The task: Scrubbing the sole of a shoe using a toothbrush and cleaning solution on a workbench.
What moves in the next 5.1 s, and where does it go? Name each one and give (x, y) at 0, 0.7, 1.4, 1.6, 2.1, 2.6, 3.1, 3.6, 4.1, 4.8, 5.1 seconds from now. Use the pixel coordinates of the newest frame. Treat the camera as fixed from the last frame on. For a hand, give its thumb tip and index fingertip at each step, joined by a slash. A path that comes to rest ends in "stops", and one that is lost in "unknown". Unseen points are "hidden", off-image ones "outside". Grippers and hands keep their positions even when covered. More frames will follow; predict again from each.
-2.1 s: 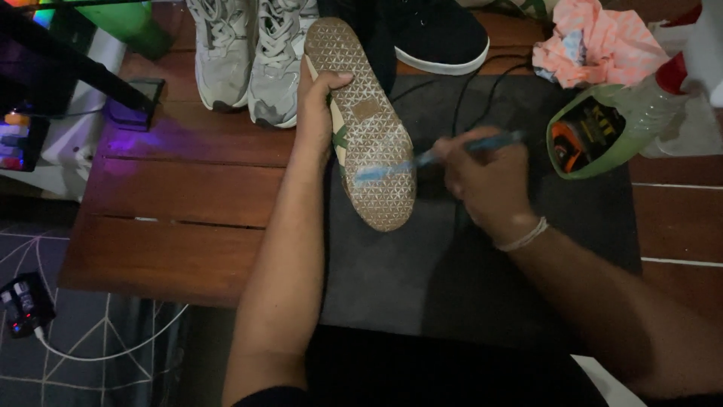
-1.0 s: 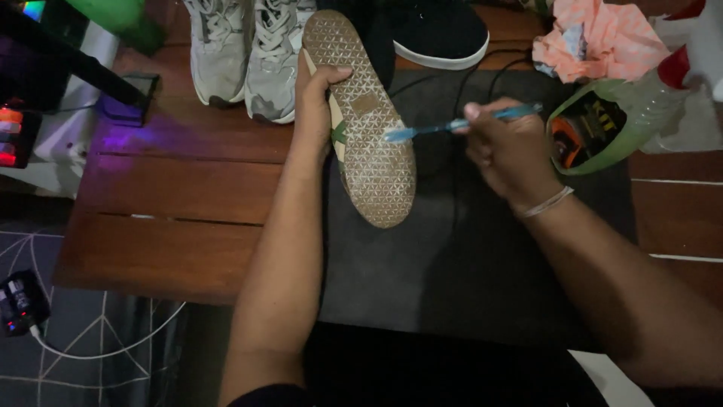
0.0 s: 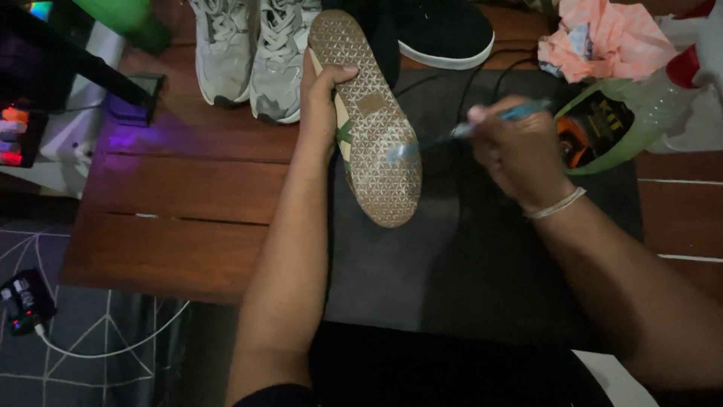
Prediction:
blue toothbrush: (468, 130) (457, 139) (462, 123) (453, 142) (458, 147) (476, 130) (463, 154) (473, 115) (468, 148) (470, 139) (472, 133)
right hand: (474, 114)/(489, 133) (458, 124)/(473, 133) (473, 108)/(473, 125) (457, 126)/(463, 138) (458, 132)/(474, 138) (479, 112)/(498, 126) (458, 144)/(473, 151) (479, 103)/(482, 125) (463, 129)/(472, 145) (466, 124)/(477, 142) (473, 117)/(484, 131)

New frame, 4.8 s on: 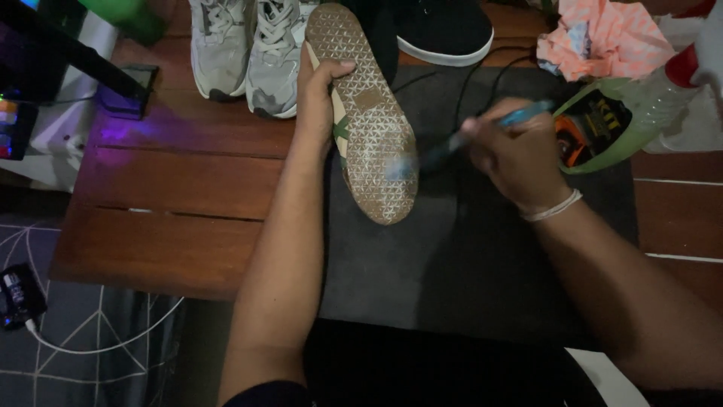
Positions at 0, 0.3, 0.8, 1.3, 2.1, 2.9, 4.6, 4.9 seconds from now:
blue toothbrush: (469, 136) (471, 130) (458, 132) (446, 157) (450, 138) (495, 168) (491, 191) (491, 191)
KIT spray bottle of green cleaner: (631, 109) (631, 109) (631, 109) (631, 109) (631, 109) (631, 109) (659, 89) (634, 104)
right hand: (465, 120)/(476, 139) (472, 113)/(483, 129) (460, 122)/(466, 129) (442, 150)/(450, 157) (456, 119)/(464, 128) (468, 114)/(477, 146) (650, 99)/(669, 54) (631, 116)/(629, 64)

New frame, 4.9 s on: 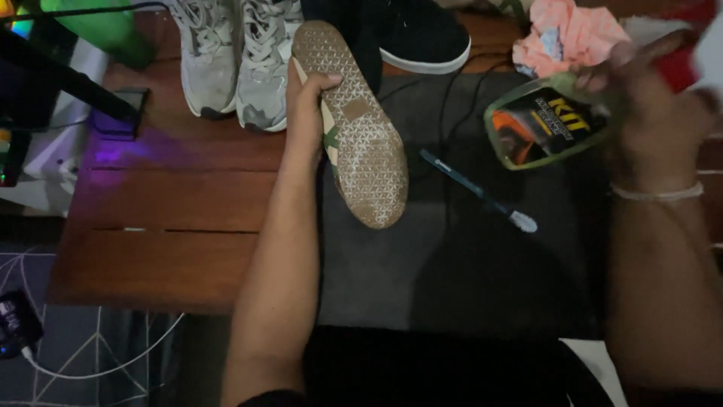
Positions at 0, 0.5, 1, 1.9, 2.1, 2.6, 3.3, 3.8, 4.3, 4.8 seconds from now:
KIT spray bottle of green cleaner: (604, 102) (614, 106) (586, 119) (622, 116) (621, 119) (625, 118) (611, 121) (572, 197) (525, 216) (519, 213)
right hand: (604, 113)/(597, 65) (584, 69)/(606, 57) (638, 53)/(593, 84) (653, 104)/(625, 92) (695, 95)/(692, 88) (722, 80)/(671, 84) (621, 75)/(637, 51) (541, 205)/(506, 174) (485, 232)/(475, 212) (478, 226)/(479, 208)

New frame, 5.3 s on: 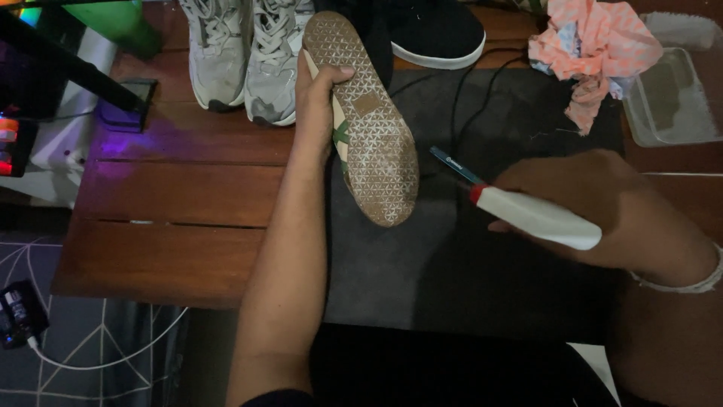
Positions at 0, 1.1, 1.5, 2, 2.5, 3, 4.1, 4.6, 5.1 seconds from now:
blue toothbrush: (474, 180) (474, 180) (466, 173) (520, 137) (506, 114) (452, 141) (468, 117) (445, 146) (442, 158)
KIT spray bottle of green cleaner: (539, 217) (625, 107) stops
left hand: (344, 71)/(334, 41) (332, 70)/(330, 49) (332, 75)/(328, 66) (335, 74)/(330, 51) (336, 73)/(329, 41) stops

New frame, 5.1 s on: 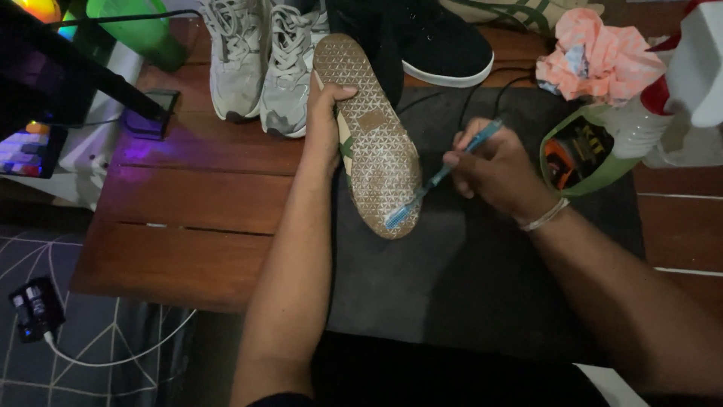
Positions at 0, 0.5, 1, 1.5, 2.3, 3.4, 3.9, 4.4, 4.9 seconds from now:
blue toothbrush: (444, 173) (445, 173) (456, 153) (469, 133) (450, 155) (446, 168) (438, 180) (444, 172) (464, 158)
right hand: (450, 152)/(470, 148) (448, 153)/(464, 150) (463, 135)/(480, 138) (477, 119)/(492, 125) (457, 139)/(471, 140) (452, 145)/(474, 144) (439, 164)/(460, 156) (444, 155)/(466, 149) (462, 143)/(481, 141)

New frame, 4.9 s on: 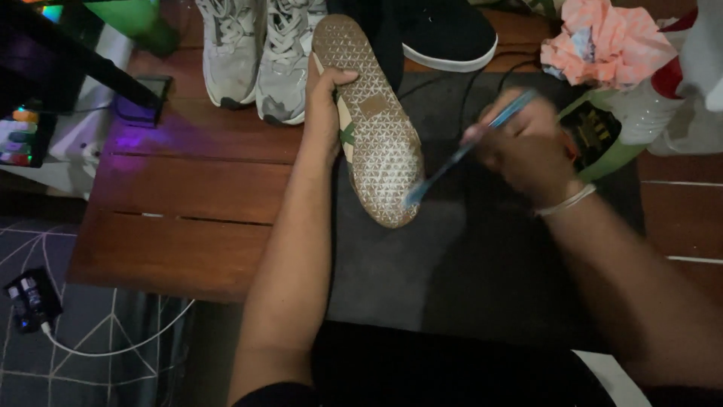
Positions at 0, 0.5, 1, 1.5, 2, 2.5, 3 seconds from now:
blue toothbrush: (468, 147) (484, 142) (469, 154) outside outside outside outside
right hand: (467, 131)/(486, 129) (475, 131)/(501, 126) (463, 142)/(488, 134) outside outside outside outside

